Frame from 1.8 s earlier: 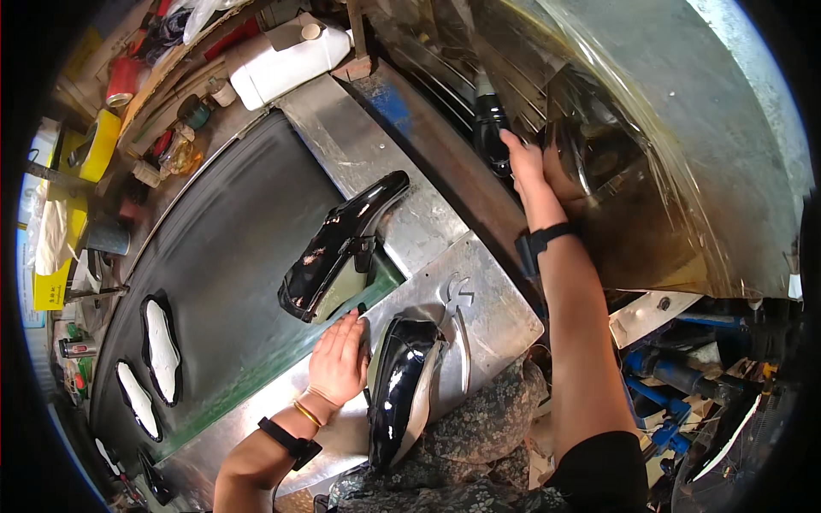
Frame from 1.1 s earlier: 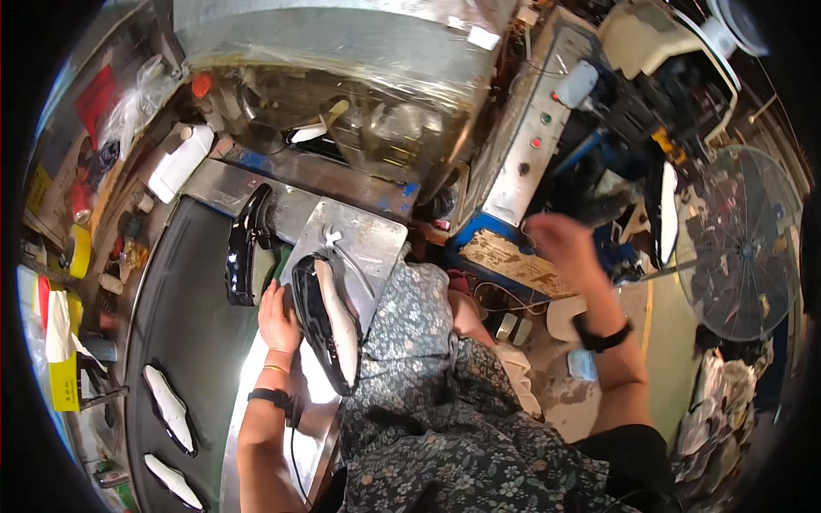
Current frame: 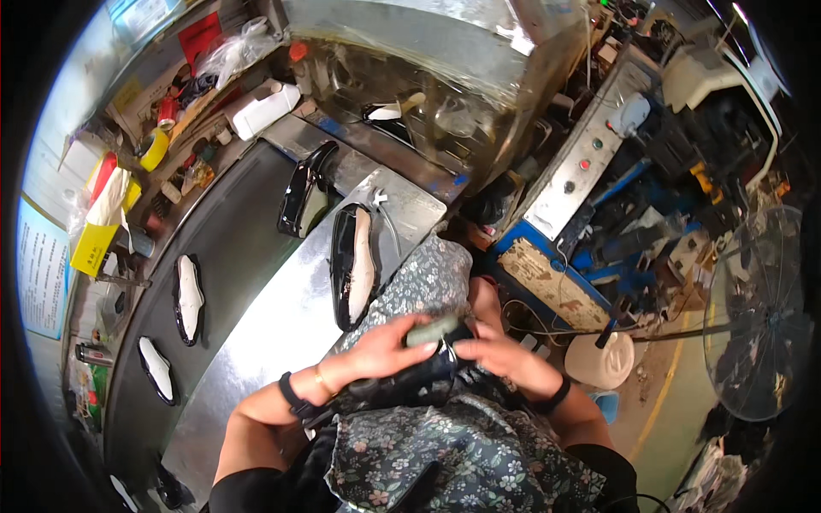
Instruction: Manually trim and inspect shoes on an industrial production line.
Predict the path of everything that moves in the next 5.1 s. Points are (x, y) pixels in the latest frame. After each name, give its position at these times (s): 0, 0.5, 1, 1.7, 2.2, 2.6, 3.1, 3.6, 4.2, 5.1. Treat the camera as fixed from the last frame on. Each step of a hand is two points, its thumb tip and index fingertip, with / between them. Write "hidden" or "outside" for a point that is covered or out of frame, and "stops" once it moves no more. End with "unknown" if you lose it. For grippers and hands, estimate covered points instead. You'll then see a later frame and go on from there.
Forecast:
black patent shoe on a last: (430, 353) (459, 189) (430, 168) stops
black patent shoe on a last: (353, 265) (353, 265) (348, 255) (680, 230) (696, 237) (690, 221) stops
black patent shoe on a last: (308, 190) (308, 190) (308, 190) (308, 190) (308, 190) (308, 190) (309, 170) (342, 209) (411, 319) (411, 330)
left hand: (431, 350)/(427, 323) (302, 262)/(296, 248) (360, 288)/(323, 256) (391, 327)/(400, 315) (370, 321)/(377, 317) (356, 306)/(359, 301) (326, 172)/(300, 153) (331, 227)/(337, 208) (417, 237)/(435, 251) (428, 279)/(427, 262)
right hand: (460, 342)/(439, 325) (469, 200)/(481, 194) (421, 262)/(427, 253) (654, 274)/(677, 248) (682, 246)/(697, 228) (665, 242)/(686, 224) (586, 288)/(591, 273) (481, 288)/(481, 274) (418, 275)/(427, 251) (425, 313)/(432, 292)

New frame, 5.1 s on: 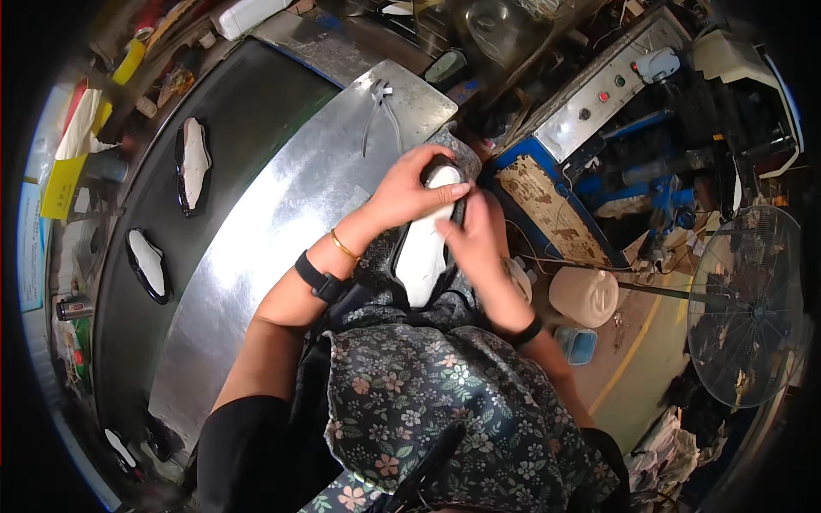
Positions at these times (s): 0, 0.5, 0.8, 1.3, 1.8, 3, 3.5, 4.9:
black patent shoe on a last: (427, 235) (423, 243) (435, 231) (433, 233) (393, 215) (379, 217) (425, 229) (427, 228)
metal lasting pliers: (380, 109) (380, 109) (380, 109) (380, 109) (380, 109) (384, 98) (484, 201) (466, 215)
left hand: (452, 176)/(449, 158) (425, 196)/(422, 174) (433, 194)/(426, 171) (428, 188)/(422, 165) (383, 155)/(370, 171) (369, 145)/(395, 166) (431, 158)/(446, 171) (431, 173)/(444, 179)
right hand: (442, 216)/(450, 193) (450, 212)/(423, 231) (436, 220)/(445, 225) (429, 241)/(434, 233) (399, 197)/(424, 184) (362, 128)/(382, 121) (494, 245)/(485, 255) (480, 241)/(472, 261)

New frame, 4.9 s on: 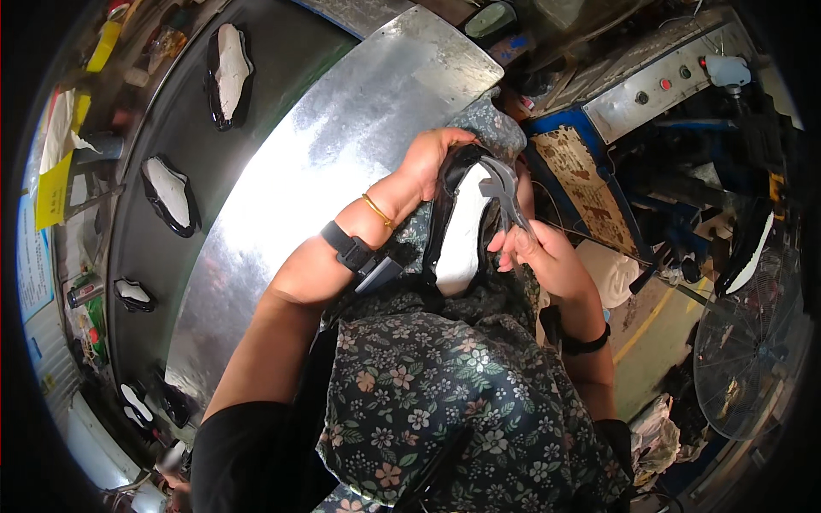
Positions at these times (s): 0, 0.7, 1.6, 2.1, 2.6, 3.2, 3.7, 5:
black patent shoe on a last: (745, 251) (745, 251) (745, 251) (745, 251) (745, 251) (745, 251) (745, 251) (436, 145)
black patent shoe on a last: (462, 222) (462, 228) (459, 217) (458, 220) (474, 229) (419, 232) (288, 178) (283, 157)
metal lasting pliers: (504, 199) (495, 212) (505, 160) (542, 84) (531, 167) (420, 58) (378, 84) (378, 84)
left hand: (468, 140)/(482, 148) (468, 142)/(482, 152) (485, 183)/(481, 127) (480, 223)/(458, 125) (488, 243)/(483, 144) (444, 236)/(398, 132) (292, 137)/(251, 108) (295, 196)/(261, 172)
right hand: (517, 233)/(504, 250) (494, 252)/(502, 256) (499, 201)/(506, 211) (589, 146)/(592, 199) (561, 215)/(583, 251) (413, 94)/(419, 87) (705, 182)/(711, 175) (500, 150)/(474, 129)

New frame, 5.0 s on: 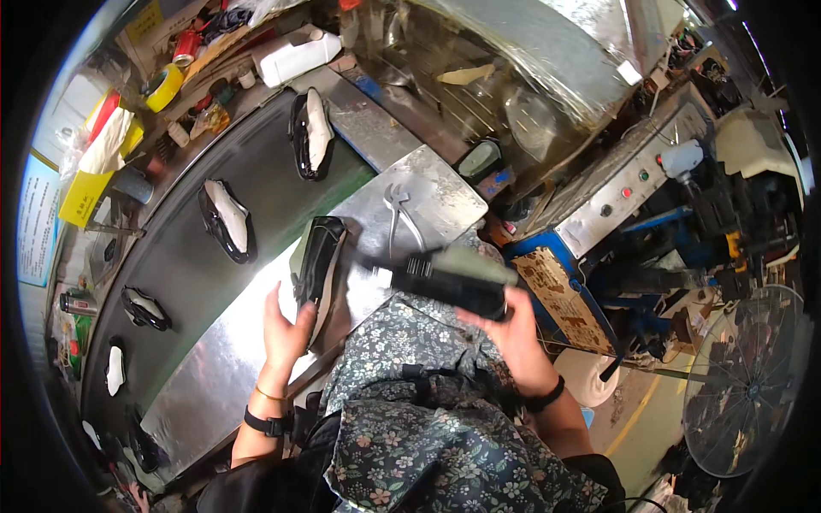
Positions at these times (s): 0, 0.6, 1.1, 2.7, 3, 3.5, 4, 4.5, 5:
black patent shoe on a last: (446, 282) (453, 124) stops
black patent shoe on a last: (318, 276) (361, 232) (740, 336) (710, 336) stops
black patent shoe on a last: (312, 133) (312, 133) (312, 133) (293, 132) (348, 253) (390, 382) (421, 363) (413, 361) (428, 369)
left hand: (319, 311)/(290, 282) (372, 317)/(343, 273) (391, 350)/(402, 331) (325, 143)/(318, 150) (383, 282)/(378, 261) (432, 327)/(429, 271) (446, 297)/(447, 262) (435, 314)/(428, 283) (436, 311)/(432, 280)
right hand: (502, 289)/(480, 271) (358, 300)/(400, 239) (687, 319)/(716, 300) (537, 341)/(538, 334) (523, 236)/(518, 210) (438, 284)/(434, 267) (467, 339)/(466, 340) (437, 339)/(447, 336) (443, 356)/(451, 340)

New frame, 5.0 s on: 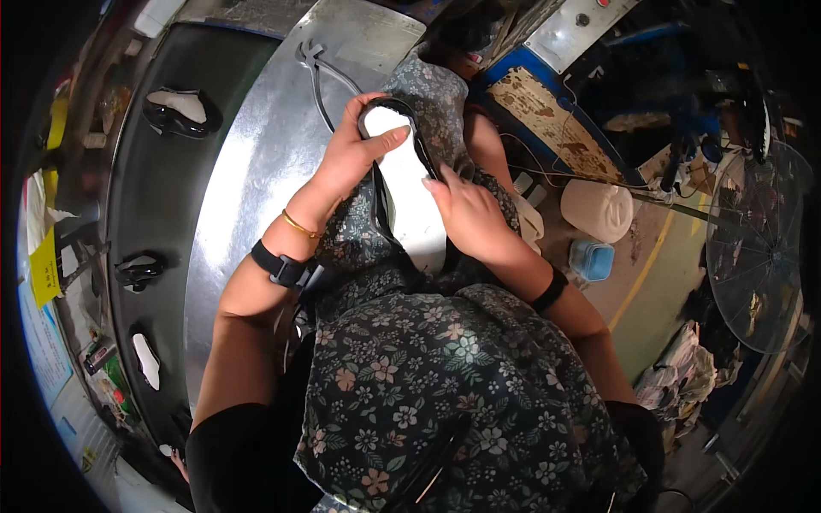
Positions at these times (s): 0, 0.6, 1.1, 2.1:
black patent shoe on a last: (762, 135) (762, 135) (762, 135) (741, 125)
black patent shoe on a last: (404, 186) (370, 187) (346, 202) (267, 179)
left hand: (405, 130)/(391, 100) (360, 102)/(350, 113) (316, 134)/(358, 124) (235, 93)/(247, 104)
right hand: (433, 184)/(439, 167) (393, 154)/(418, 120) (406, 165)/(408, 123) (703, 131)/(733, 126)

